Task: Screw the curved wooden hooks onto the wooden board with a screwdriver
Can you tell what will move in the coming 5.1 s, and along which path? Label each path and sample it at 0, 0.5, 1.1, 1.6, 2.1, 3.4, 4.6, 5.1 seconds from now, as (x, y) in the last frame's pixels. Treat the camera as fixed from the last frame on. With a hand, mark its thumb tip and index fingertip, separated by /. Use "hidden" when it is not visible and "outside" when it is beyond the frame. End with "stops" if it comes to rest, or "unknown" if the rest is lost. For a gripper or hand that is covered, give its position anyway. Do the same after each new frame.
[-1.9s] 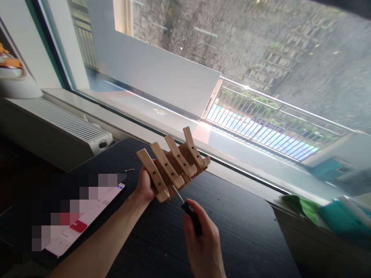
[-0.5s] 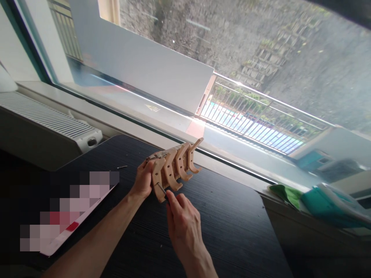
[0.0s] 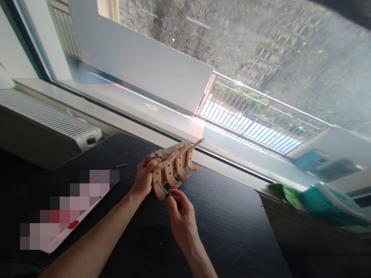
black-handled screwdriver: (170, 196) (169, 196) (164, 190) (169, 195) (168, 193) (168, 193) (168, 195) (163, 192)
left hand: (160, 158)/(161, 153) (159, 158)/(160, 154) (158, 157)/(158, 154) (159, 158)/(159, 152) (156, 155)/(157, 153) (152, 154)/(153, 160) (157, 156)/(158, 156) (160, 158)/(159, 152)
right hand: (171, 198)/(170, 191) (171, 196)/(167, 191) (167, 200)/(159, 190) (165, 196)/(166, 186) (168, 197)/(166, 188) (170, 199)/(166, 191) (170, 200)/(167, 191) (168, 203)/(163, 191)

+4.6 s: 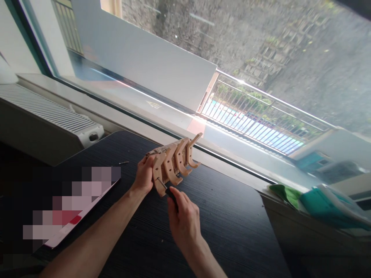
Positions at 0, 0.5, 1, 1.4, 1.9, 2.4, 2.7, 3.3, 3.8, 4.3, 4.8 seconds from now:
wooden board with four curved hooks: (173, 163) (173, 162) (172, 162) (171, 162) (172, 161) (171, 161) (170, 160) (169, 159) stops
black-handled screwdriver: (170, 193) (166, 190) (171, 195) (168, 193) (162, 186) (171, 190) (161, 183) (169, 183) (167, 184) (172, 187) (159, 183)
left hand: (160, 155)/(160, 154) (162, 156)/(162, 151) (162, 156)/(161, 150) (161, 155)/(160, 152) (161, 155)/(161, 150) (160, 155)/(160, 150) (160, 154)/(159, 149) (154, 153)/(154, 152) (149, 151)/(148, 156) (157, 153)/(157, 153) (153, 152)/(154, 152)
right hand: (173, 198)/(169, 189) (170, 201)/(165, 189) (170, 196)/(166, 187) (167, 193)/(161, 186) (166, 196)/(160, 185) (166, 190)/(162, 185) (163, 194)/(158, 182) (167, 183)/(169, 182) (171, 188)/(169, 184) (174, 188)/(170, 189) (163, 195)/(157, 190)

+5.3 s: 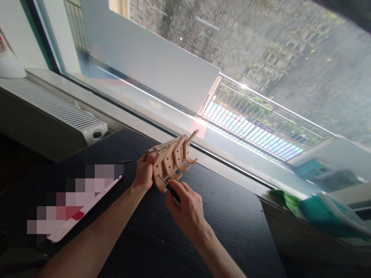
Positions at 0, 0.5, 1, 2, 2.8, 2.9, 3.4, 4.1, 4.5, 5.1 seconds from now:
wooden board with four curved hooks: (171, 159) (172, 160) (172, 159) (179, 167) (188, 187) stops
black-handled screwdriver: (170, 188) (172, 188) (168, 189) (179, 196) (199, 219) (198, 220) stops
small dark screw: (126, 161) (126, 161) (126, 161) (126, 161) (126, 161) (126, 161) (137, 166) (158, 174) hidden hidden
left hand: (158, 152)/(158, 152) (160, 153)/(160, 152) (159, 152)/(159, 151) (163, 157)/(168, 162) (145, 156)/(146, 156) (139, 152)/(138, 148) unknown
right hand: (170, 191)/(166, 185) (176, 184)/(169, 184) (169, 188)/(164, 185) (172, 197)/(173, 190) (197, 222)/(195, 213) stops

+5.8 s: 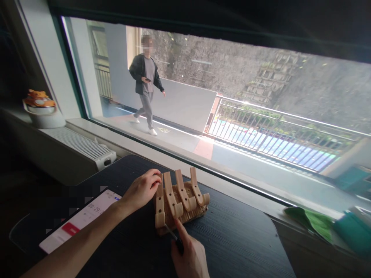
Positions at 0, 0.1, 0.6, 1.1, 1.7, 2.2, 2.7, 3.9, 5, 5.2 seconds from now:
black-handled screwdriver: (176, 239) (176, 240) (176, 239) (176, 240) (176, 240) (176, 238) (175, 236) (177, 239) (178, 237) (187, 242)
small dark screw: hidden hidden hidden (159, 166) (155, 167) (152, 168) (149, 166) hidden hidden (157, 201)
left hand: (158, 181)/(161, 185) (156, 182)/(159, 186) (154, 181)/(155, 181) (159, 164)/(158, 164) (155, 167)/(154, 167) (154, 168)/(151, 168) (149, 167)/(148, 167) (158, 199)/(163, 203) (157, 201)/(162, 199) (156, 200)/(160, 200)
right hand: (178, 242)/(175, 218) (178, 243)/(175, 219) (178, 244)/(175, 218) (178, 242)/(175, 218) (178, 241)/(175, 218) (172, 241)/(175, 219) (174, 235)/(175, 219) (177, 237)/(177, 218) (177, 240)/(177, 218) (186, 243)/(182, 228)

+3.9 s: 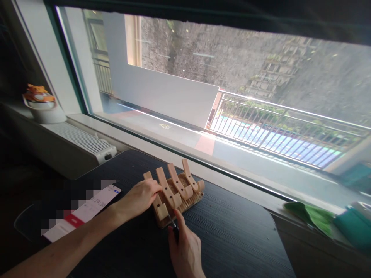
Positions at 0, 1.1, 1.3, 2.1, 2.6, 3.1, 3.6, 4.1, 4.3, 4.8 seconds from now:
wooden board with four curved hooks: (178, 196) (177, 195) (175, 196) (168, 199) stops
black-handled screwdriver: (175, 229) (175, 228) (184, 233) (156, 193) (154, 191) (152, 184) (149, 184) (150, 181) stops
left hand: (156, 191)/(161, 196) (155, 193)/(161, 192) (154, 193)/(159, 193) (151, 192)/(156, 193) stops
right hand: (175, 228)/(175, 210) (175, 231)/(175, 210) (183, 234)/(179, 219) (159, 193)/(159, 198) (155, 191)/(157, 196) (156, 184)/(156, 190) (150, 185)/(149, 186) (147, 180)/(152, 182) (150, 184)/(147, 186) (149, 180)/(151, 180)

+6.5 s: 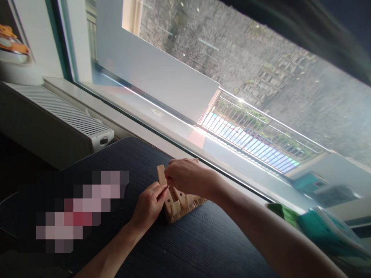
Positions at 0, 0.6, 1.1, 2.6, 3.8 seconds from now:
black-handled screwdriver: hidden (173, 180) (175, 180) (174, 171) (174, 174)
right hand: (173, 179)/(173, 184) (177, 180)/(175, 181) (176, 181)/(173, 178) (171, 172)/(173, 172) (176, 174)/(175, 176)

